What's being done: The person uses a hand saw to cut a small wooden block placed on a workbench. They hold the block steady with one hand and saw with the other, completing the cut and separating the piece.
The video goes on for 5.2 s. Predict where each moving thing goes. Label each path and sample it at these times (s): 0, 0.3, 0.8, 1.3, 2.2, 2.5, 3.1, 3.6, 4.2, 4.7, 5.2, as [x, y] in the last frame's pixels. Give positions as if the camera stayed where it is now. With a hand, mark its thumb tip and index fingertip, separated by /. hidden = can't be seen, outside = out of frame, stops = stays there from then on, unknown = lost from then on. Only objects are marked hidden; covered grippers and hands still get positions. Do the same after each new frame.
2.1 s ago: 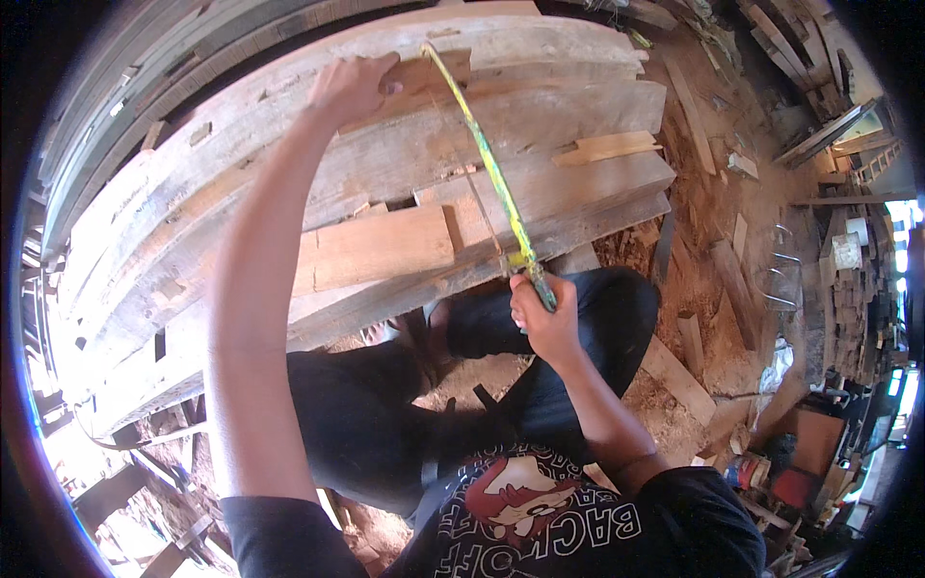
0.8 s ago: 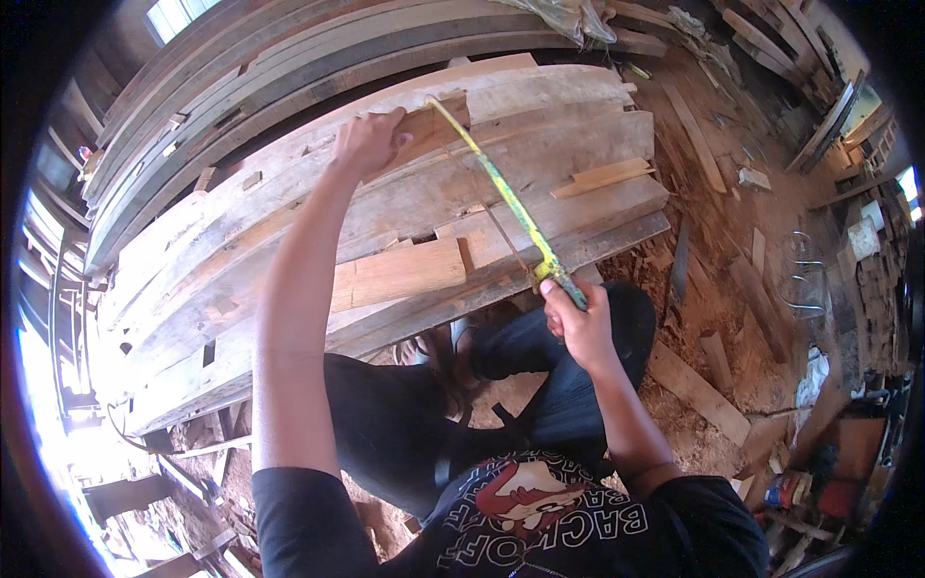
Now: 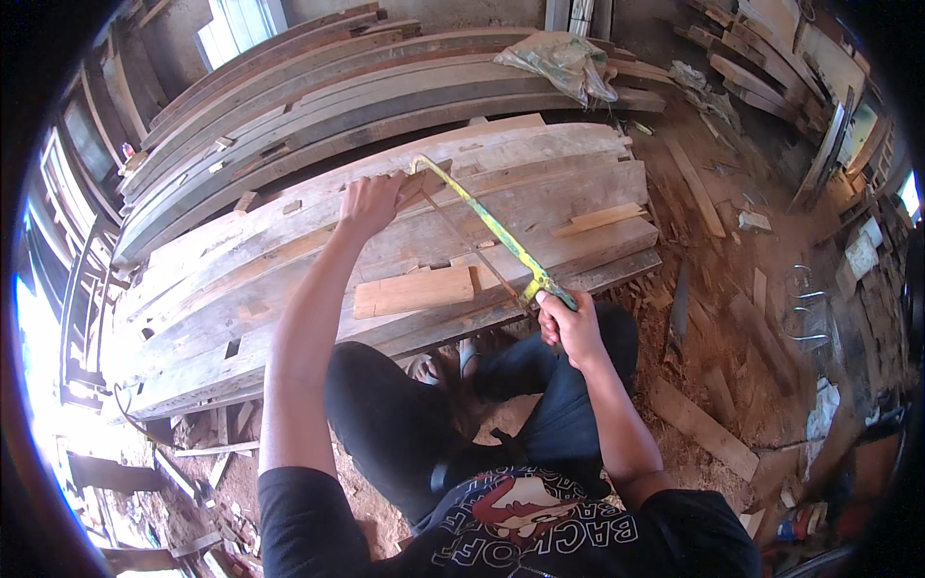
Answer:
yellow-green hacksaw: [494, 228] [517, 217] [521, 177] [540, 218] [547, 289] [520, 239] [506, 229] [510, 222] [513, 219] [514, 210] [521, 211]
small brown wooden block: [419, 185] [416, 189] [454, 154] [474, 185] [497, 228] [465, 184] [458, 182] [458, 171] stops
left hand: [403, 196]/[397, 180] [405, 194]/[391, 180] [444, 157]/[434, 145] [457, 187]/[450, 174] [489, 229]/[475, 217] [472, 181]/[456, 170] [462, 176]/[446, 168] [462, 165]/[444, 157] [466, 164]/[449, 154] [463, 168]/[449, 155] [463, 176]/[446, 166]
right hand: [538, 294]/[549, 316] [561, 272]/[570, 290] [554, 232]/[564, 250] [584, 287]/[587, 309] [571, 375]/[583, 393] [544, 324]/[548, 341] [528, 304]/[533, 321] [526, 295]/[530, 316] [529, 296]/[534, 314] [530, 277]/[533, 301] [545, 278]/[551, 299]

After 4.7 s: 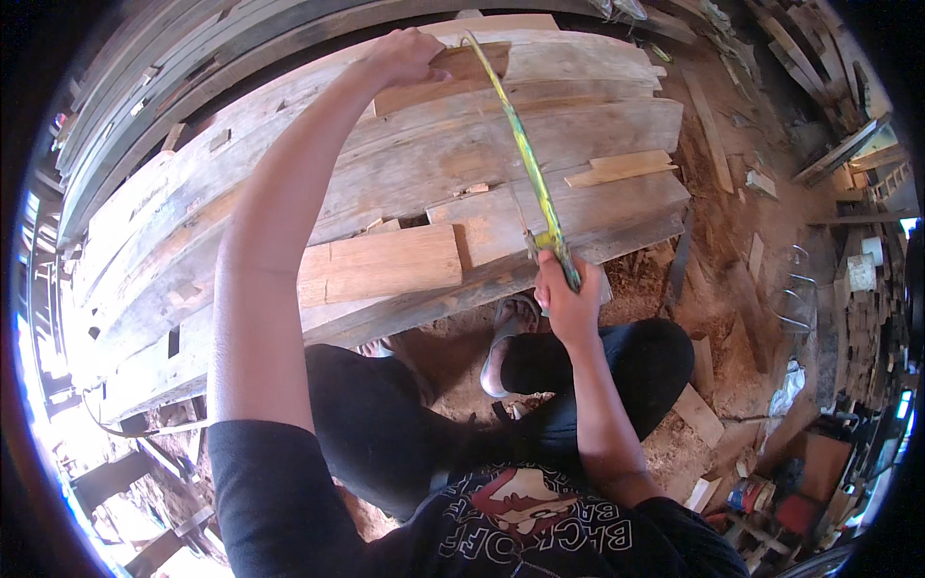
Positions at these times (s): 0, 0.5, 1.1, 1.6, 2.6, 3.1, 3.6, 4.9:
yellow-green hacksaw: [526, 152] [539, 160] [520, 185] [498, 142] [522, 168] [519, 171] [487, 68] [490, 29]
small brown wooden block: [442, 78] [450, 84] [444, 102] [453, 98] [450, 93] [454, 95] [458, 95] [473, 68]
left hand: [451, 78]/[430, 58] [450, 90]/[426, 73] [450, 104]/[421, 84] [450, 109]/[426, 96] [454, 100]/[437, 80] [455, 103]/[435, 81] [451, 106]/[439, 87] [463, 77]/[449, 71]
right hand: [540, 253]/[540, 285] [564, 265]/[568, 292] [533, 292]/[533, 311] [513, 233]/[513, 251] [528, 283]/[528, 299] [526, 282]/[526, 302] [503, 116]/[510, 134] [505, 49]/[533, 69]

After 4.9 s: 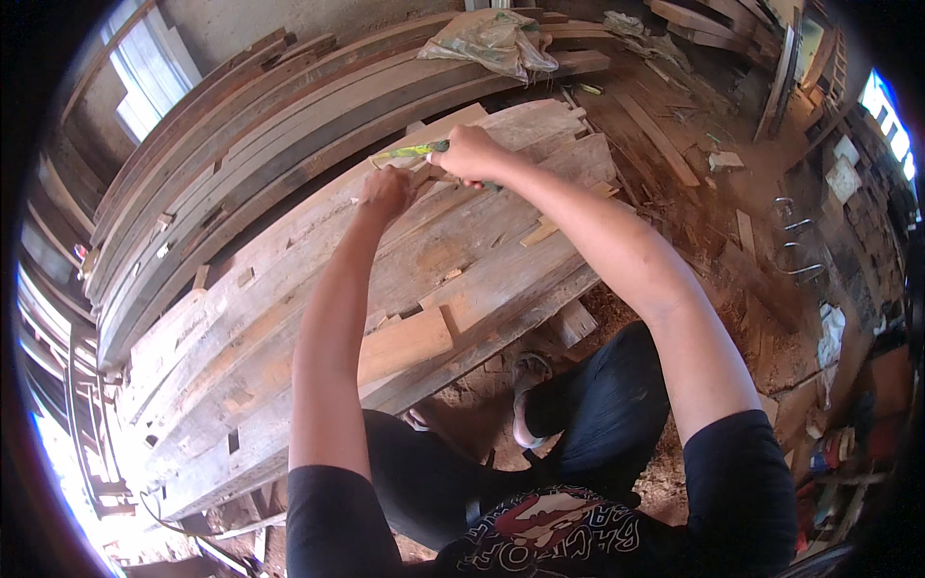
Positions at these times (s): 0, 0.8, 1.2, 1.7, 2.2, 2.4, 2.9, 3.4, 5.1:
yellow-green hacksaw: [415, 150] [430, 183] [442, 186] [422, 190] [411, 189] [413, 191] [415, 174] [433, 168] [424, 211]
small brown wooden block: [422, 179] [421, 181] [424, 198] [406, 215] [400, 211] [400, 220] [403, 213] [407, 227] [410, 229]
left hand: [417, 190]/[405, 188] [426, 229]/[386, 193] [434, 237]/[391, 205] [373, 209]/[369, 234] [376, 193]/[371, 215] [379, 198]/[381, 225] [379, 205]/[393, 221] [414, 233]/[415, 251] [374, 221]/[370, 229]
right hand: [431, 162]/[456, 168] [481, 241]/[496, 250] [487, 237]/[500, 250] [483, 248]/[505, 260] [485, 249]/[502, 261] [485, 247]/[500, 260] [499, 232]/[508, 249] [510, 212]/[521, 233] [483, 256]/[504, 261]

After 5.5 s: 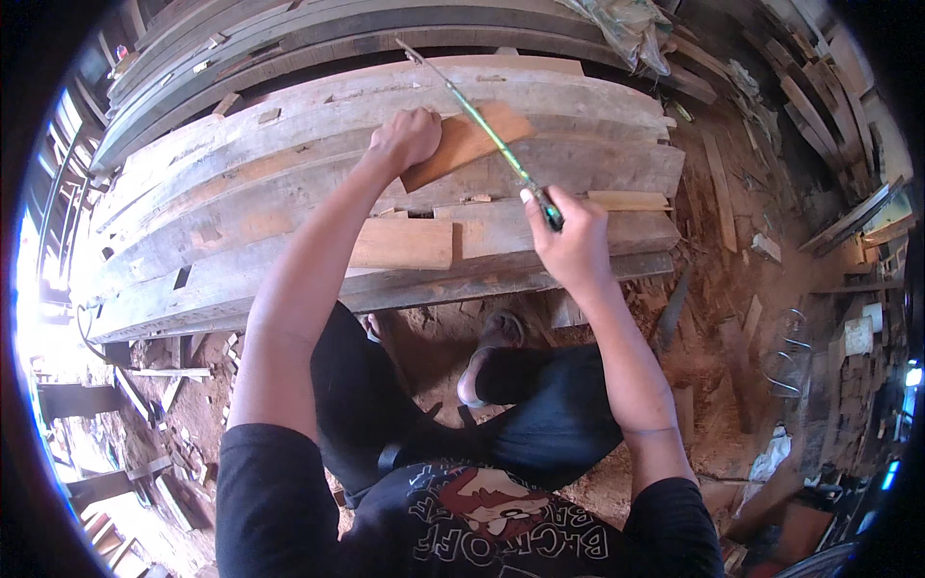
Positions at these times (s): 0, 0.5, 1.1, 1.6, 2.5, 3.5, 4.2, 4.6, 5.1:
yellow-green hacksaw: [487, 130] [517, 115] [543, 87] [532, 111] [530, 135] [552, 119] [552, 160] [545, 135] [545, 135]
small brown wooden block: [462, 144] [465, 154] [458, 131] [452, 158] [464, 174] [481, 201] [469, 190] [468, 185] [477, 176]
left hand: [432, 112]/[421, 127] [454, 122]/[427, 133] [459, 119]/[456, 145] [449, 152]/[461, 182] [468, 168]/[453, 152] [461, 202]/[461, 184] [455, 190]/[447, 165] [449, 186]/[442, 159] [459, 176]/[448, 162]
right hand: [529, 193]/[544, 207] [571, 175]/[569, 203] [607, 164]/[594, 198] [592, 163]/[589, 197] [573, 171]/[572, 206] [589, 135]/[590, 173] [555, 216]/[580, 216] [518, 190]/[556, 138] [501, 177]/[539, 145]

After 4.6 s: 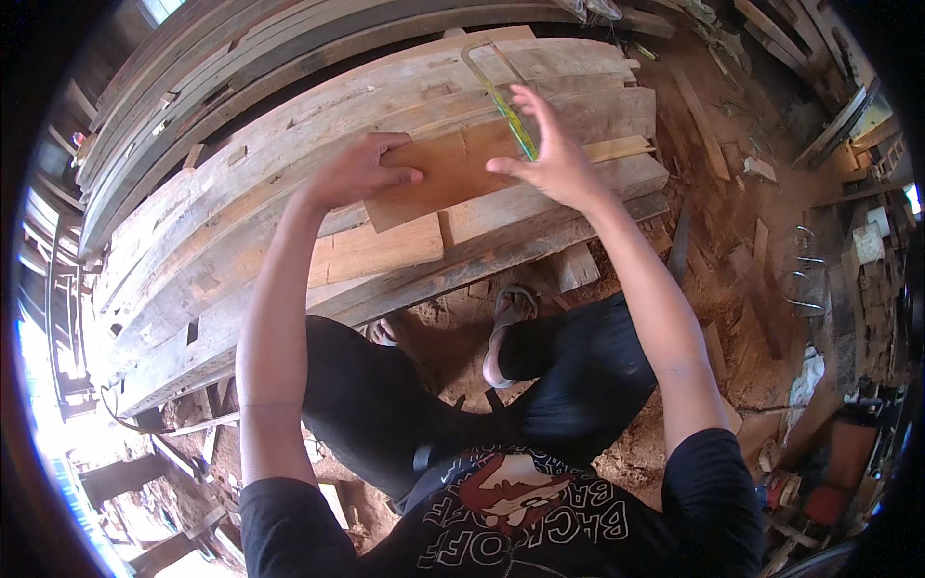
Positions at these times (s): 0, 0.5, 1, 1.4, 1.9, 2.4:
left hand: [422, 178]/[410, 153] [429, 166]/[417, 155] [423, 160]/[418, 153] [392, 141]/[386, 151] [424, 165]/[421, 152] [312, 135]/[304, 115]
right hand: [491, 165]/[517, 105] [472, 156]/[502, 116] [496, 138]/[519, 71] [499, 151]/[482, 137] [495, 141]/[485, 133] [507, 140]/[511, 115]

